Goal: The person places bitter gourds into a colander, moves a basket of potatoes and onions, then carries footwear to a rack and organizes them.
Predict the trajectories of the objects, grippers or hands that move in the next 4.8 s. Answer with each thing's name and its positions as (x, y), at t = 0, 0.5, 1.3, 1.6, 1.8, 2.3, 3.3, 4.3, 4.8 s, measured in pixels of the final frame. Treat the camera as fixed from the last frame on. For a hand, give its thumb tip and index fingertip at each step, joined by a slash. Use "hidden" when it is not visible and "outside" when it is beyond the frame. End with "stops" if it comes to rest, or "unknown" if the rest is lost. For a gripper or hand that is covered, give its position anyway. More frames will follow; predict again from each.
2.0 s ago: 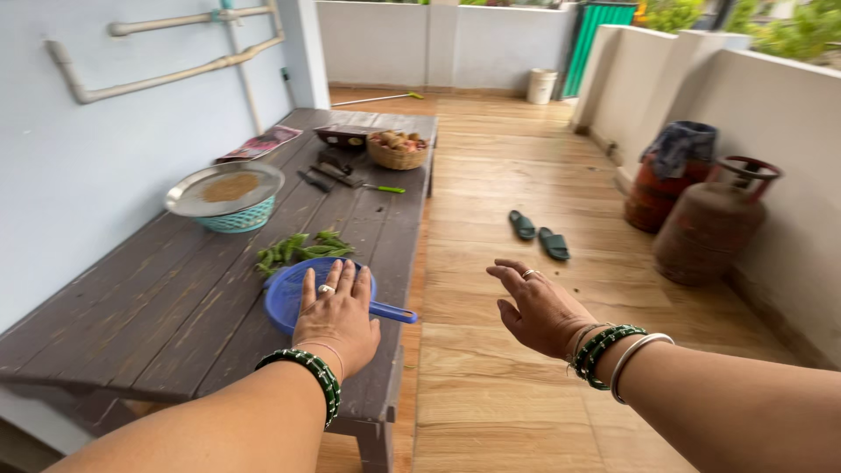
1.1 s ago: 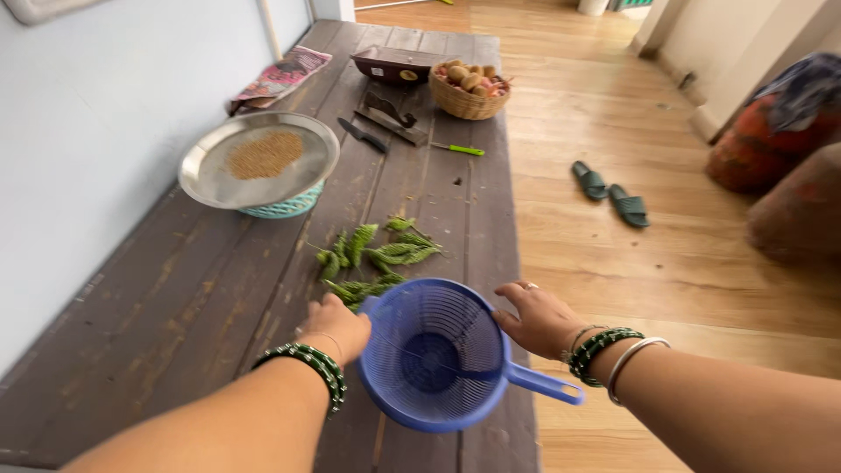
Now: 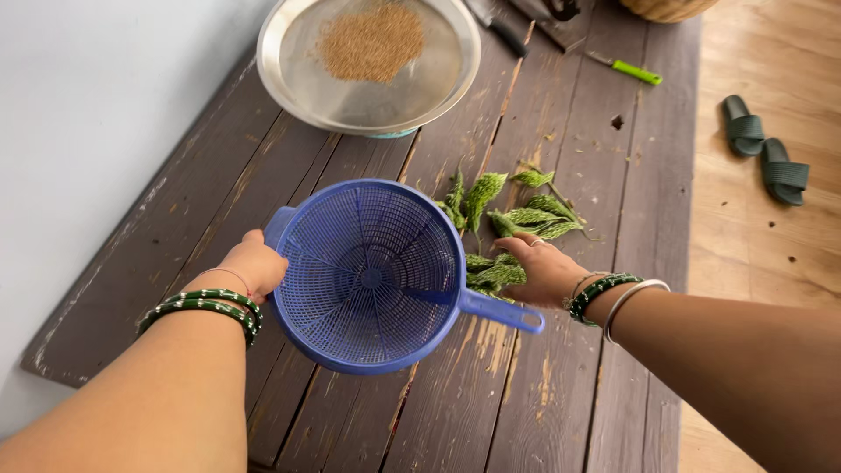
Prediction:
blue plastic colander: (369, 276) (385, 298) (386, 301) (386, 301) (386, 301) (390, 304) (406, 313) (416, 312) (417, 315)
handful of slender bitter gourds: (494, 273) (485, 296) (513, 234) (428, 281) (402, 300) (398, 304) (398, 304) hidden hidden
handful of bumpy bitter gourds: (473, 201) (473, 201) (473, 201) (473, 201) (473, 201) (473, 201) (471, 212) (416, 293) (425, 288)
left hand: (281, 264)/(261, 247) (320, 239)/(291, 223) (435, 224)/(442, 249) (398, 219)/(435, 244) (387, 247)/(394, 274) (387, 246)/(384, 237) (340, 246)/(335, 211) (348, 247)/(340, 218) (343, 251)/(335, 222)
right hand: (507, 296)/(498, 243) (487, 322)/(477, 257) (502, 248)/(520, 214) (436, 239)/(446, 228) (504, 247)/(515, 236) (500, 279)/(507, 259) (479, 250)/(456, 190) (425, 330)/(422, 265) (486, 258)/(482, 247)

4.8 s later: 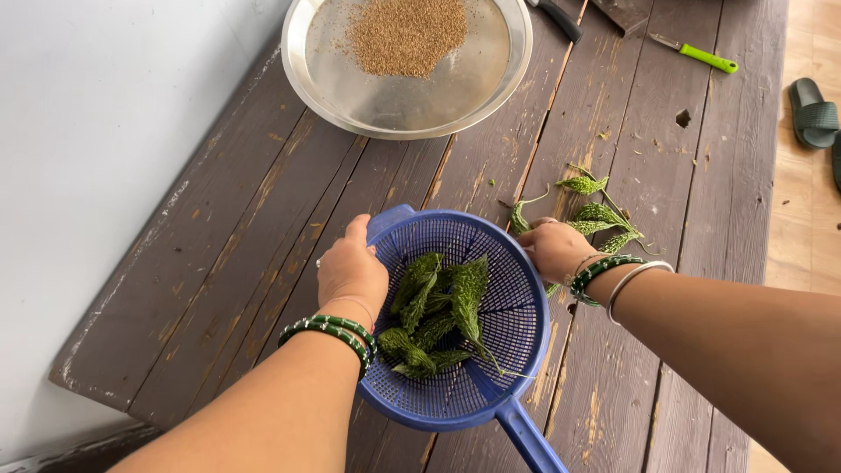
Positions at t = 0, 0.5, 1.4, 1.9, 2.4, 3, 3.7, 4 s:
blue plastic colander: (444, 319) (465, 308) (456, 295) (468, 292) (498, 291) (508, 288) stops
handful of striped bitter gourds: (602, 234) (602, 234) (572, 252) (628, 237) (500, 259) stops
small bitter gourds with stem: (590, 197) (590, 197) (590, 197) (590, 197) (590, 197) (568, 182) (599, 194) (515, 265)
left hand: (367, 249)/(359, 218) (390, 240)/(380, 209) (374, 232)/(362, 203) (390, 231)/(377, 202) (422, 226)/(411, 197) (430, 222)/(421, 191) stops
right hand: (516, 256)/(511, 243) (546, 286)/(537, 276) (578, 286)/(585, 243) (607, 262)/(651, 227) (586, 231)/(590, 201) (554, 214)/(582, 175) (592, 215)/(597, 196) (594, 192)/(603, 202)

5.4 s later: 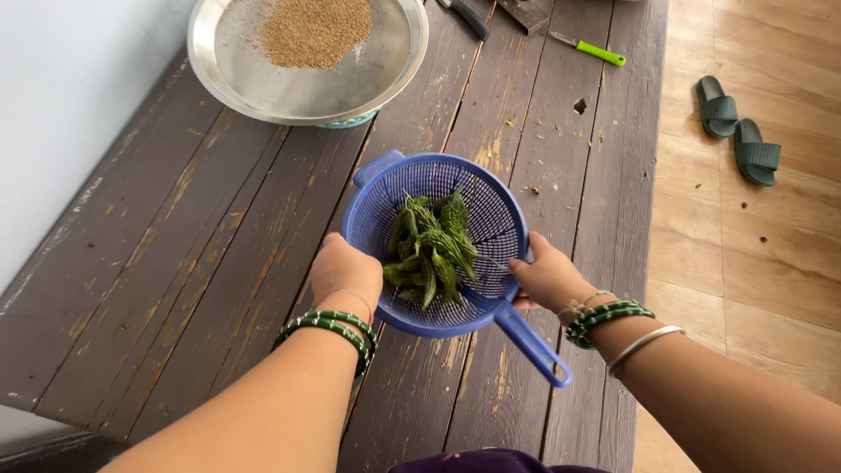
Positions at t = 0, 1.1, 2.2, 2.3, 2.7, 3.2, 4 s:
blue plastic colander: (435, 244) (458, 273) (420, 262) stops
black kitchen knife: (467, 17) (467, 17) (467, 17) (467, 17) (467, 17) (455, 1) (408, 46)
green-handled peeler: (590, 49) (590, 49) (590, 49) (590, 49) (590, 49) (569, 68) outside
wooden-base vegetable cutter: (524, 13) (524, 13) (524, 13) (524, 13) (524, 13) (524, 13) (480, 13)
left hand: (357, 261)/(339, 249) (433, 310)/(400, 310) (461, 183)/(453, 180) (471, 159)/(462, 163) (451, 120)/(455, 116) (444, 100)/(438, 113) (434, 114)/(418, 119)
right hand: (511, 262)/(515, 243) (607, 320)/(603, 305) (622, 132)/(603, 131) (613, 112)/(598, 113) (556, 106)/(552, 108) (548, 147)/(542, 133) (453, 61)/(450, 53)

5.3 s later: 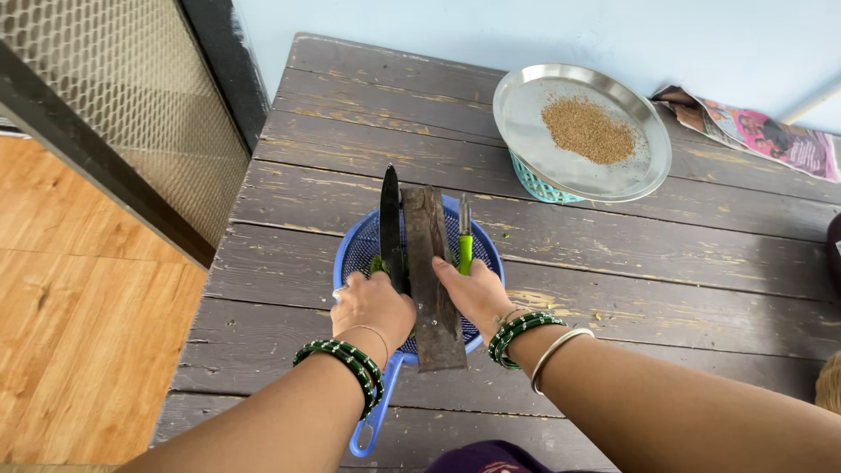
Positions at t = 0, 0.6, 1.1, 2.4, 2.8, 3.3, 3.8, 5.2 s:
blue plastic colander: (418, 279) (414, 279) (553, 314) (775, 304) stops
black kitchen knife: (390, 230) (511, 273) stops
green-handled peeler: (465, 239) (791, 313) stops
wooden-base vegetable cutter: (432, 279) (557, 300) stops
wicker basket of potatoes and onions: (829, 384) (829, 384) (829, 384) outside (760, 400) (718, 254) (714, 226) (750, 218)
brown plastic tray: (834, 250) (834, 250) (834, 250) (834, 250) (834, 250) (834, 250) outside outside
left hand: (400, 300)/(376, 287) (351, 328)/(318, 297) (455, 323)/(445, 284) (740, 399)/(706, 381) (645, 371)/(628, 365) (618, 231)/(618, 233) (601, 197)/(600, 207) (704, 325)/(688, 303)
right hand: (435, 264)/(457, 276) (480, 292)/(492, 298) (651, 364)/(626, 371) outside (796, 382)/(778, 396) (754, 258)/(731, 273) (757, 243)/(770, 241) (795, 391)/(802, 396)

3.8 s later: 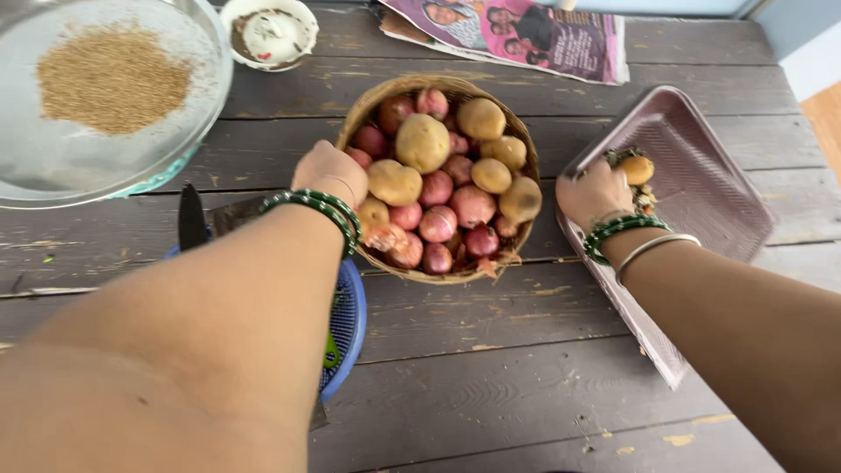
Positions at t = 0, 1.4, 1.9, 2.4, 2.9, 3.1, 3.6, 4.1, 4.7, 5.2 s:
brown plastic tray: (670, 217) (630, 249) (630, 249) (630, 249) hidden hidden hidden hidden hidden hidden
left hand: (340, 157)/(352, 168) (488, 290)/(485, 263) (570, 434)/(580, 398) outside outside outside outside outside outside outside
right hand: (566, 175)/(589, 168) (601, 343)/(623, 341) outside outside outside outside outside outside outside outside

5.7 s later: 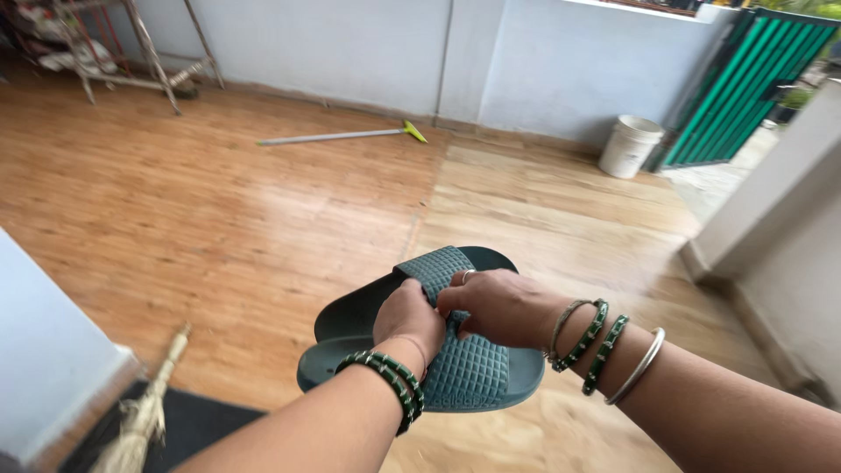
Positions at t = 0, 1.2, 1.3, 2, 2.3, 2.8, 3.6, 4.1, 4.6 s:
teal slide sandal: (418, 286) (299, 118) (292, 110) (292, 98) (287, 102) (286, 115) (274, 144) (272, 111) (266, 59)
teal slide sandal: (434, 372) (332, 153) (324, 144) (321, 123) (316, 123) (311, 130) (297, 160) (295, 129) (293, 78)
floor squeegee with green head: (344, 135) (344, 135) (344, 135) (344, 135) (344, 135) (344, 135) (335, 195) (319, 123) (328, 60)
left hand: (443, 308)/(427, 303) (300, 119)/(301, 142) (291, 107)/(298, 127) (283, 102)/(291, 117) (280, 115)/(288, 131) (279, 135)/(289, 146) (262, 151)/(264, 164) (252, 122)/(259, 134) (256, 74)/(261, 86)
right hand: (460, 334)/(443, 319) (347, 110)/(343, 110) (346, 107)/(343, 108) (364, 105)/(364, 109) (359, 118)/(359, 123) (361, 144)/(361, 148) (358, 199)/(355, 204) (347, 138)/(348, 140) (326, 80)/(330, 84)

